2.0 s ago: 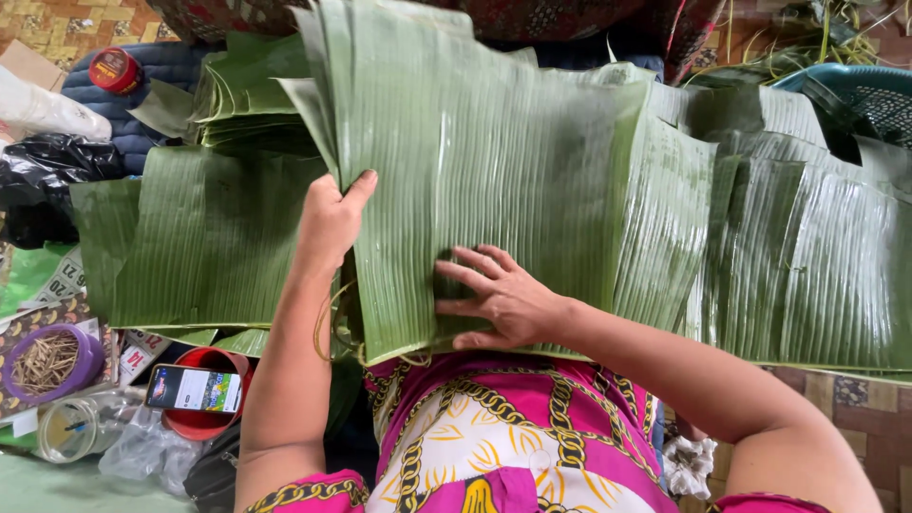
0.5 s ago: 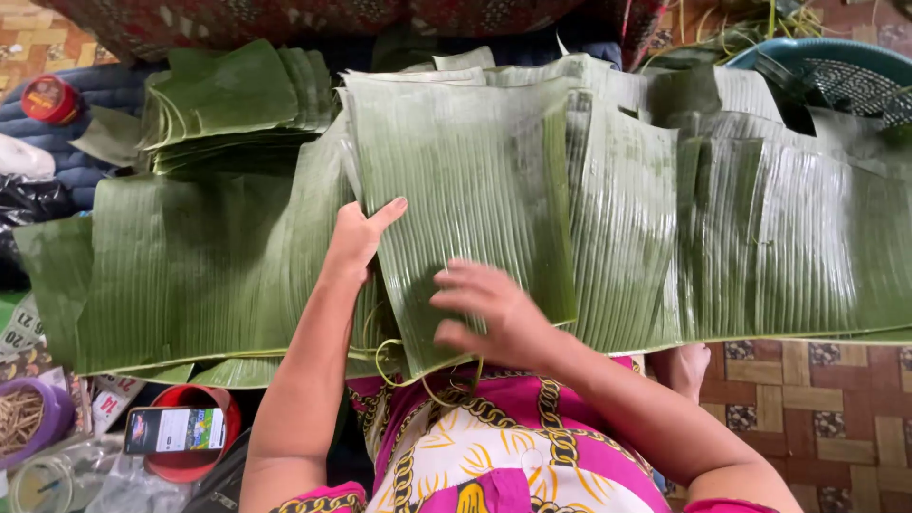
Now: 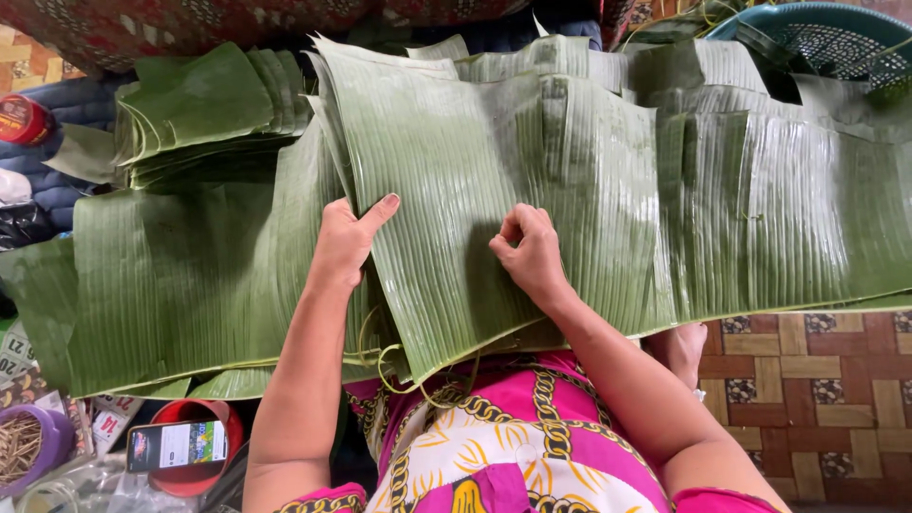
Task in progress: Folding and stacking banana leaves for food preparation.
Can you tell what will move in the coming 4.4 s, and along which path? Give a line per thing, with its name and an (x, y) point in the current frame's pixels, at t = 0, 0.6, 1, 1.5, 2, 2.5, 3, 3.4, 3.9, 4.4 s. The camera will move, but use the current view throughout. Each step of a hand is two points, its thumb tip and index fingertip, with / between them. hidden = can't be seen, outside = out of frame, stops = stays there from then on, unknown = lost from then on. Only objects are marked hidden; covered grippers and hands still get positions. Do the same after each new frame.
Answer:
bunch of pale banana leaf sheets: (428, 207) (359, 218) (342, 226) (324, 190) (334, 195) (242, 166) (228, 198) (60, 225) (170, 106) (186, 105)
thin banana leaf edge strips: (392, 368) (373, 398) (403, 377) (472, 320) (443, 331) (412, 292) (494, 264) (668, 202) (671, 237) outside
left hand: (390, 203)/(380, 219) (291, 201)/(293, 206) (269, 202)/(268, 203) (278, 174)/(285, 210) (314, 188)/(300, 220) (240, 197)/(250, 204) (202, 223)/(215, 217) (75, 254)/(103, 266) (178, 129)/(189, 143) (183, 189)/(178, 193)
right hand: (499, 241)/(509, 238) (495, 280)/(462, 261) (500, 309)/(494, 278) (494, 272)/(478, 243) (441, 321)/(416, 281) (436, 278)/(408, 251) (489, 291)/(492, 251) (665, 234)/(664, 223) (670, 259)/(679, 263) (706, 46)/(720, 29)

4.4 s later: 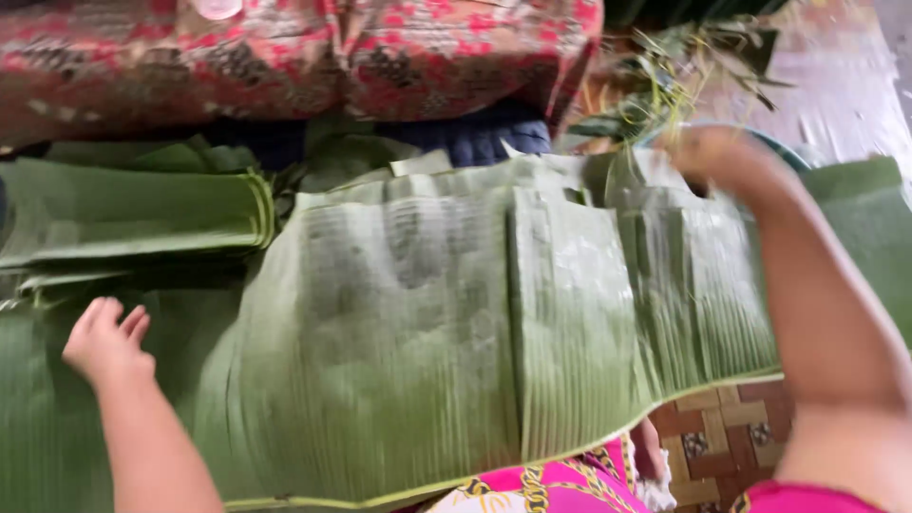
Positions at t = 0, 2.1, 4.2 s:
long glossy split banana leaf: (584, 299) (653, 288) (651, 220)
left hand: (112, 302)/(105, 306) (203, 483)/(199, 463) (650, 422)/(611, 357)
right hand: (665, 167)/(673, 152) (716, 356)/(738, 338) unknown

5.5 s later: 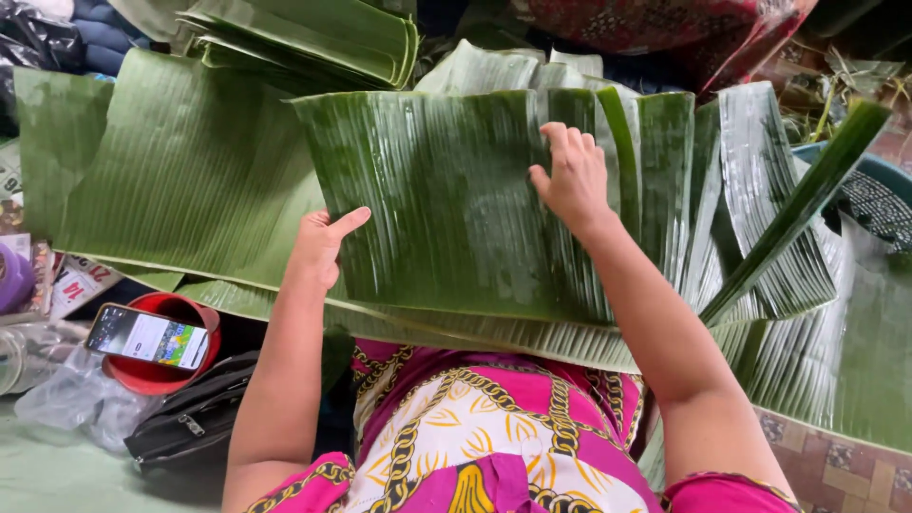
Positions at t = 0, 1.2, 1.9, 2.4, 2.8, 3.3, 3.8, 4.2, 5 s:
long glossy split banana leaf: (584, 214) (620, 208) (650, 216) (669, 223) (701, 229) (705, 223) (688, 251) (678, 255) (829, 242)
bunch of dark banana leaf sheets: hidden (404, 193) (420, 184) (440, 183) (452, 180) (383, 165) (342, 169) (341, 180) (307, 181)
left hand: (369, 213)/(361, 210) (381, 222)/(366, 219) (330, 177)/(324, 178) (391, 161)/(426, 175) (441, 195)/(425, 186) (368, 170)/(356, 168) (319, 147)/(325, 139) (318, 160)/(323, 153) (287, 169)/(287, 161)
right hand: (540, 175)/(550, 134) (429, 231)/(447, 229) (468, 293)/(449, 261) (455, 318)/(429, 276) (479, 316)/(455, 284) (565, 304)/(564, 271) (736, 352)/(723, 330) (742, 388)/(737, 373) outside

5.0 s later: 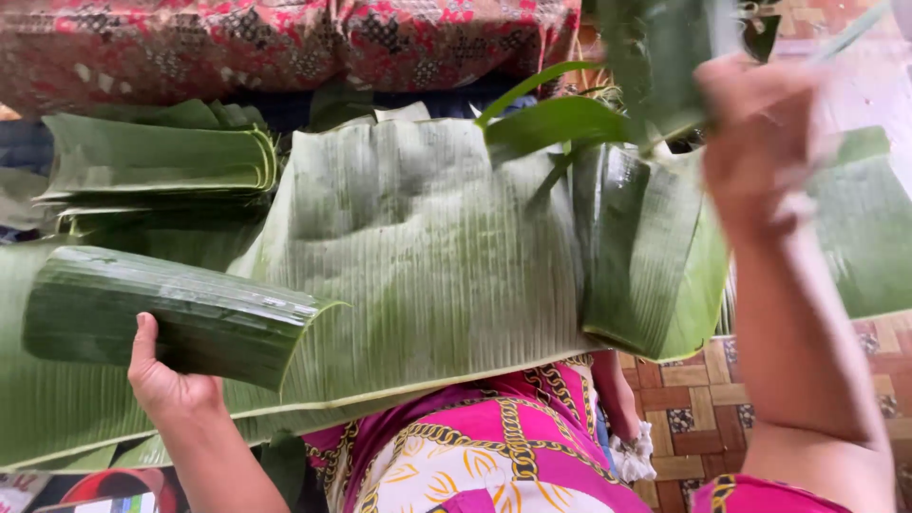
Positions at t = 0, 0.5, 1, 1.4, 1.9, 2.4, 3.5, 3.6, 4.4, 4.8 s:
long glossy split banana leaf: (648, 185) (501, 220) (496, 225) (534, 230) (601, 233) stops
bunch of dark banana leaf sheets: (174, 316) (110, 339) (242, 235) (342, 246) (351, 219) (376, 218) (369, 227) (367, 223) (375, 238) (302, 231)
left hand: (145, 315)/(148, 306) (66, 344)/(72, 333) (255, 224)/(249, 248) (349, 243)/(350, 254) (342, 247)/(342, 255) (353, 238)/(349, 245) (378, 247)/(364, 243) (375, 248)/(362, 244) (380, 268)/(378, 262) (297, 258)/(292, 253)
right hand: (731, 103)/(716, 79) (436, 308)/(398, 294) (434, 331)/(406, 284) (427, 338)/(367, 296) (352, 343)/(343, 338) (369, 377)/(353, 345) (470, 209)/(476, 207) (469, 199)/(477, 188) (401, 36)/(409, 22) outside

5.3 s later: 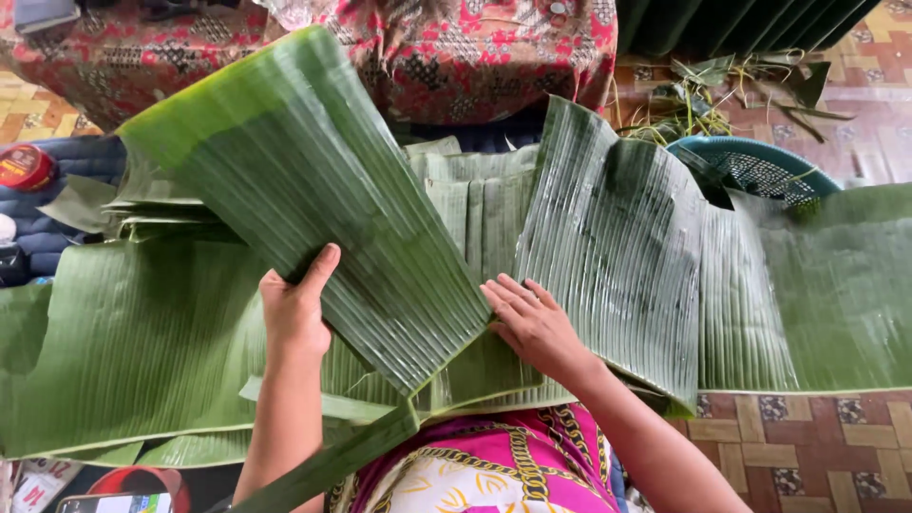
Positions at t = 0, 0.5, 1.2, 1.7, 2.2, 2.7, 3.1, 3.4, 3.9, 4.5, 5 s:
long glossy split banana leaf: (613, 249) (623, 254) (675, 163) (429, 270) (413, 276) (453, 273) (470, 257) (444, 249) (461, 251) (494, 236) (464, 267)
bunch of dark banana leaf sheets: (321, 207) (225, 216) (327, 237) (287, 288) (298, 319) (316, 309) (282, 311) (229, 320) (116, 295) (123, 257) (378, 268)
left hand: (345, 241)/(329, 241) (222, 250)/(207, 253) (307, 220)/(312, 218) (301, 284)/(317, 288) (308, 320)/(286, 335) (297, 329)/(268, 349) (278, 322)/(265, 320) (194, 331)/(174, 324) (159, 348)/(133, 344) (112, 266)/(118, 265) (299, 247)/(321, 272)
right hand: (497, 323)/(480, 288) (521, 328)/(507, 308) (651, 233)/(632, 208) (321, 438)/(300, 429) (356, 390)/(323, 384) (396, 322)/(405, 314) (393, 317)/(401, 307) (411, 317)/(408, 293) (424, 333)/(413, 290) (517, 323)/(488, 301) (410, 403)/(373, 370)

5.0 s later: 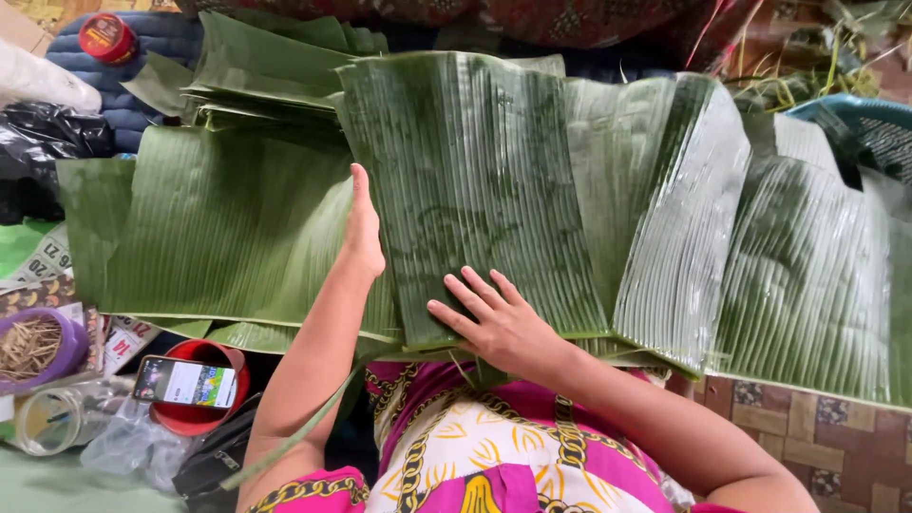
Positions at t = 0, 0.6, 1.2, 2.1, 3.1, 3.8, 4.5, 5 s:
long glossy split banana leaf: (556, 214) (684, 223) (684, 223) (684, 223) (684, 223) (661, 212) (802, 262) outside
bunch of dark banana leaf sheets: (449, 200) (459, 203) (452, 199) (355, 144) (441, 177) (423, 178) (286, 116) (499, 189)
left hand: (372, 163)/(385, 194) (417, 207)/(397, 215) (427, 205)/(416, 201) (350, 166)/(336, 163) (436, 157)/(430, 167) (434, 170)/(423, 180) (278, 131)/(286, 121) (487, 179)/(480, 176)
right hand: (462, 342)/(431, 305) (520, 246)/(535, 242) (507, 251)/(524, 246) (549, 304)/(536, 261) (537, 337)/(515, 284) (597, 316)/(585, 273) outside outside

